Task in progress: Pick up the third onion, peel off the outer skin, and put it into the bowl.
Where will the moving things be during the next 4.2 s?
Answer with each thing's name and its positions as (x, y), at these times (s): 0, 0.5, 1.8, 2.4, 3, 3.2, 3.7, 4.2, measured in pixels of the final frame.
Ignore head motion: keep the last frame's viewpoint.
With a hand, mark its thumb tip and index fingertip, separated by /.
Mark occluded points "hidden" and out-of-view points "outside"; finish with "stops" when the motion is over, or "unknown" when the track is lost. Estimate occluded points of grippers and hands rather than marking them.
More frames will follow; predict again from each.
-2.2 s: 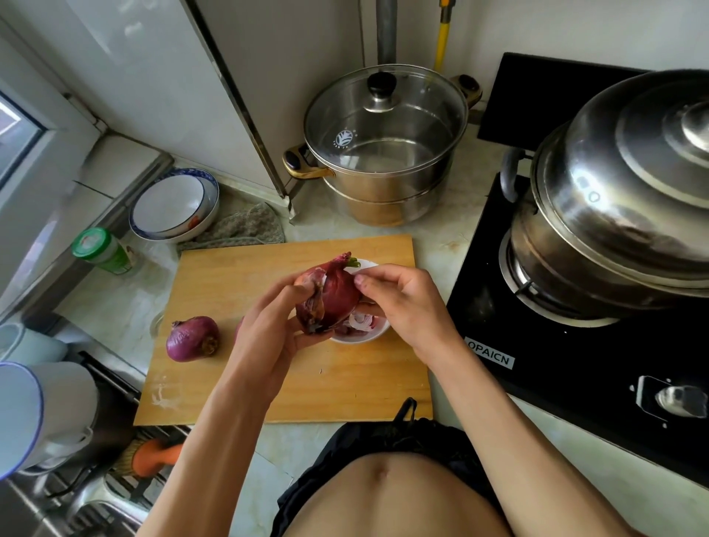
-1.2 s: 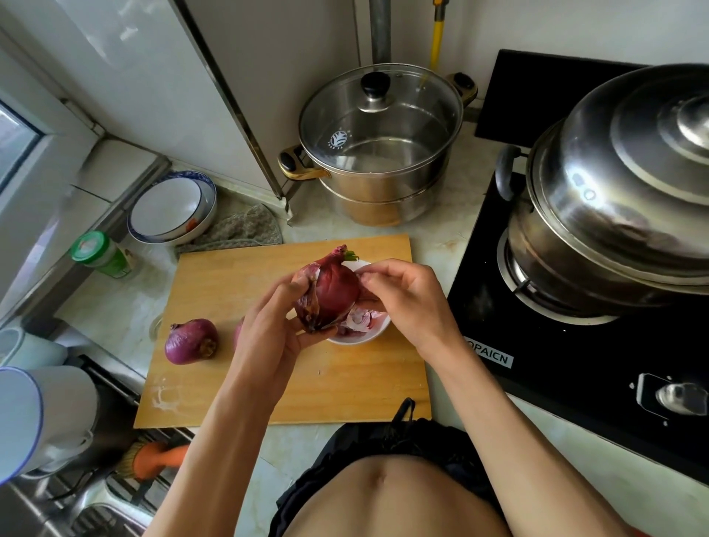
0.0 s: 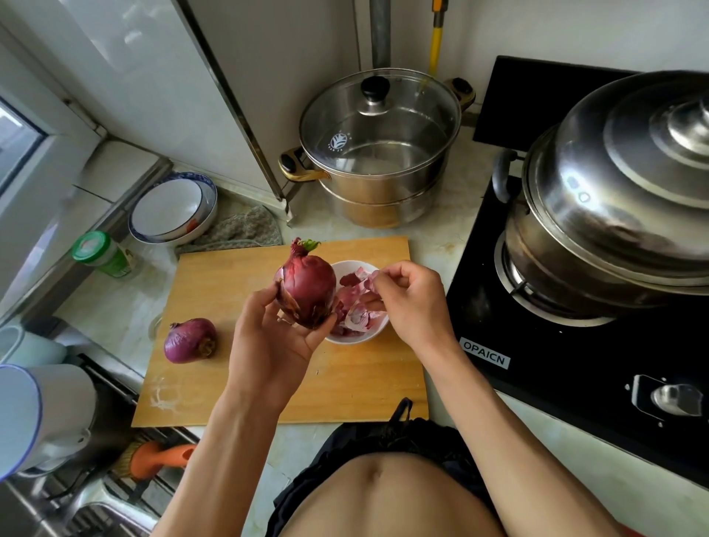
red onion with green sprout: (306, 286) (304, 286) (305, 276) (296, 277) (311, 292) (310, 291) (330, 282) (335, 284)
left hand: (286, 286)/(311, 277) (285, 285)/(309, 274) (293, 280)/(298, 270) (278, 282)/(294, 272) (287, 294)/(307, 288) (288, 292)/(309, 284) (307, 284)/(315, 273) (332, 296)/(337, 275)
right hand: (377, 277)/(372, 284) (369, 281)/(366, 302) (331, 287)/(341, 292) (341, 295)/(344, 301) (352, 296)/(358, 305) (333, 288)/(332, 286) (329, 310)/(339, 262) (354, 277)/(340, 254)

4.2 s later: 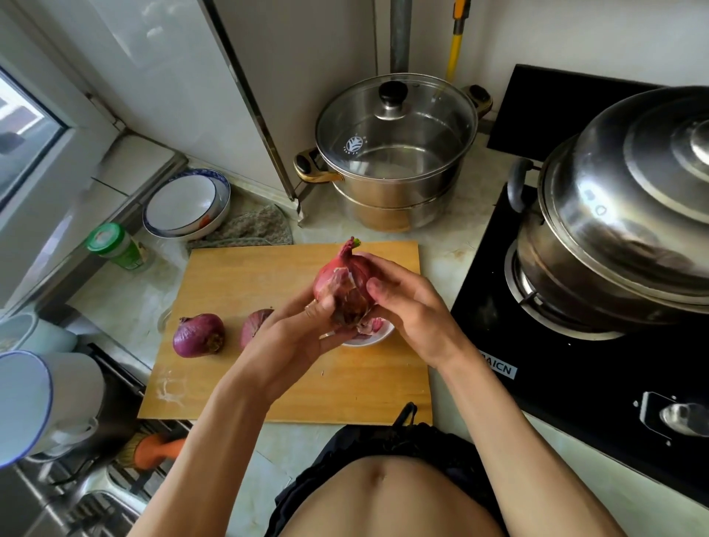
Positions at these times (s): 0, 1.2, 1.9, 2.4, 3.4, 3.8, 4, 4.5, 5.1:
red onion with green sprout: (346, 287) (335, 303) (307, 289) (320, 288) (326, 318) (327, 296) (327, 292) (330, 289) (331, 300)
brownish onion skin piece: (352, 301) (336, 312) (354, 289) (357, 302) hidden hidden hidden hidden hidden
left hand: (343, 299)/(348, 278) (326, 291)/(346, 292) (289, 279)/(317, 281) (311, 285)/(323, 274) (322, 286)/(343, 306) (315, 275)/(337, 286) (314, 277)/(336, 285) (321, 272)/(344, 272) (328, 278)/(347, 282)
right hand: (366, 281)/(352, 257) (346, 285)/(343, 282) (372, 270)/(372, 267) (369, 286)/(363, 279) (339, 307)/(335, 291) (329, 310)/(333, 270) (334, 297)/(341, 264) (336, 296)/(341, 267) (338, 298)/(336, 257)

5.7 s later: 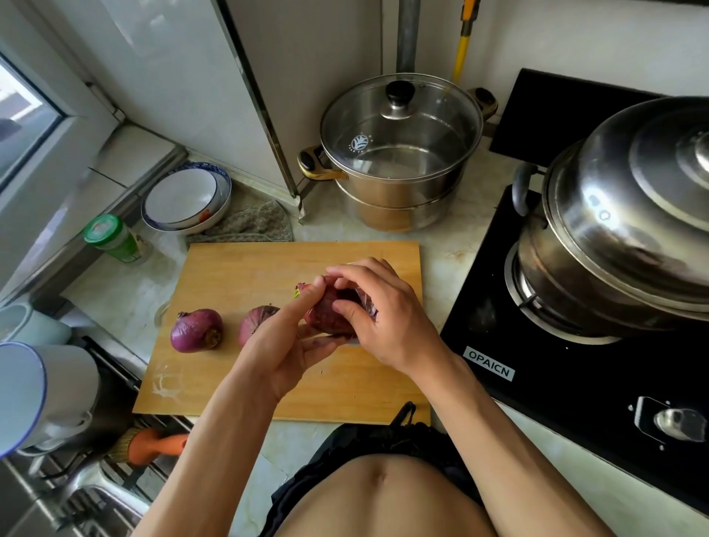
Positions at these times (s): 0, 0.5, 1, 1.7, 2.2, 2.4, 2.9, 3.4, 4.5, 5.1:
red onion with green sprout: (331, 307) (329, 314) (332, 316) (332, 310) (340, 316) (338, 306) (320, 292) (310, 291) (331, 292) (332, 296)
dark red onion skin strip: hidden hidden hidden hidden hidden (359, 310) (358, 298) (377, 276) hidden hidden
left hand: (328, 278)/(345, 296) (327, 279)/(347, 304) (333, 285)/(348, 312) (328, 270)/(346, 305) (339, 277)/(352, 308) (330, 271)/(348, 299) (307, 266)/(332, 293) (295, 269)/(319, 289) (323, 266)/(344, 285) (328, 269)/(344, 294)
right hand: (339, 299)/(331, 267) (338, 300)/(335, 285) (337, 301)/(331, 284) (341, 295)/(339, 278) (352, 288)/(350, 283) (358, 282)/(355, 281) (366, 276)/(362, 272) (393, 263)/(390, 257) (343, 285)/(346, 268) (347, 283)/(353, 268)

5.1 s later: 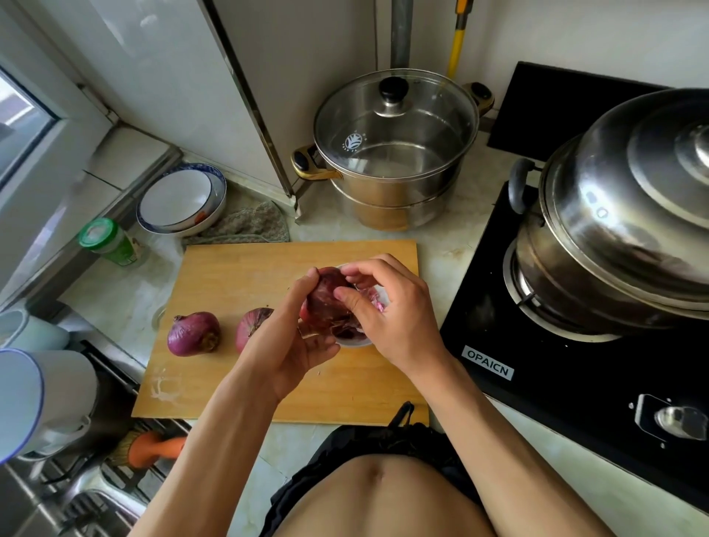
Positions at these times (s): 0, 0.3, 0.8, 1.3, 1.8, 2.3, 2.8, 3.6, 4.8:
red onion with green sprout: (327, 298) (325, 303) (325, 302) (327, 302) (325, 300) (327, 308) (322, 288) (319, 289) (312, 295)
left hand: (322, 271)/(340, 295) (318, 274)/(342, 296) (318, 272)/(342, 297) (321, 271)/(342, 296) (316, 271)/(339, 293) (317, 274)/(340, 290) (303, 264)/(332, 276) (304, 269)/(329, 284) (298, 274)/(316, 289)
right hand: (342, 285)/(347, 269) (339, 289)/(343, 281) (341, 287)/(346, 274) (342, 285)/(347, 272) (339, 283)/(344, 272) (340, 283)/(342, 279) (354, 284)/(349, 274) (352, 280)/(352, 284) (363, 290)/(363, 296)

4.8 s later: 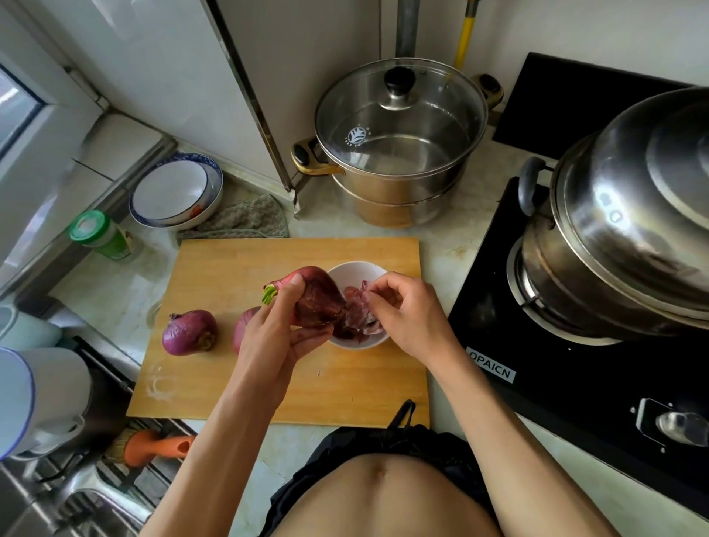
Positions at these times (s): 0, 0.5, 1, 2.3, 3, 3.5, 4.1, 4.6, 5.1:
red onion with green sprout: (312, 297) (310, 297) (324, 300) (372, 279) (328, 276) (339, 287) (339, 303) stops
left hand: (298, 276)/(316, 290) (301, 284)/(323, 287) (314, 281)/(342, 293) (333, 291)/(332, 270) (334, 285)/(324, 266) (338, 301)/(334, 271) (331, 289)/(342, 282) stops
right hand: (365, 291)/(365, 298) (360, 291)/(363, 297) (337, 292)/(335, 283) (384, 263)/(371, 274) (364, 277)/(364, 255) (350, 291)/(349, 254) (343, 293)/(340, 266) (347, 292)/(350, 266) (363, 278)/(361, 280)

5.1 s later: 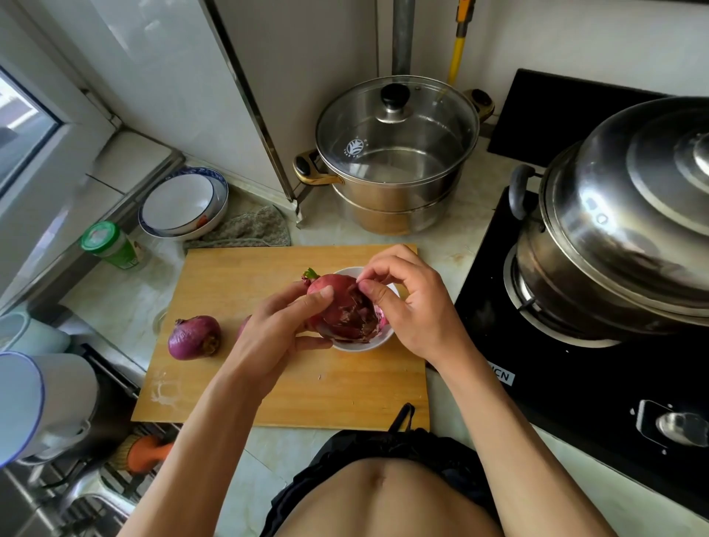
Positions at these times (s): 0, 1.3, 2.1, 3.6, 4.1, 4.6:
red onion with green sprout: (340, 306) (318, 297) (323, 311) (299, 309) (289, 305) (280, 306)
left hand: (331, 287)/(340, 285) (303, 280)/(315, 282) (320, 282)/(330, 295) (287, 308)/(297, 299) (283, 320)/(277, 298) (259, 300)/(271, 294)
right hand: (361, 279)/(360, 282) (357, 292)/(361, 292) (335, 305)/(334, 285) (323, 308)/(322, 288) (306, 310)/(308, 287) (327, 304)/(312, 288)

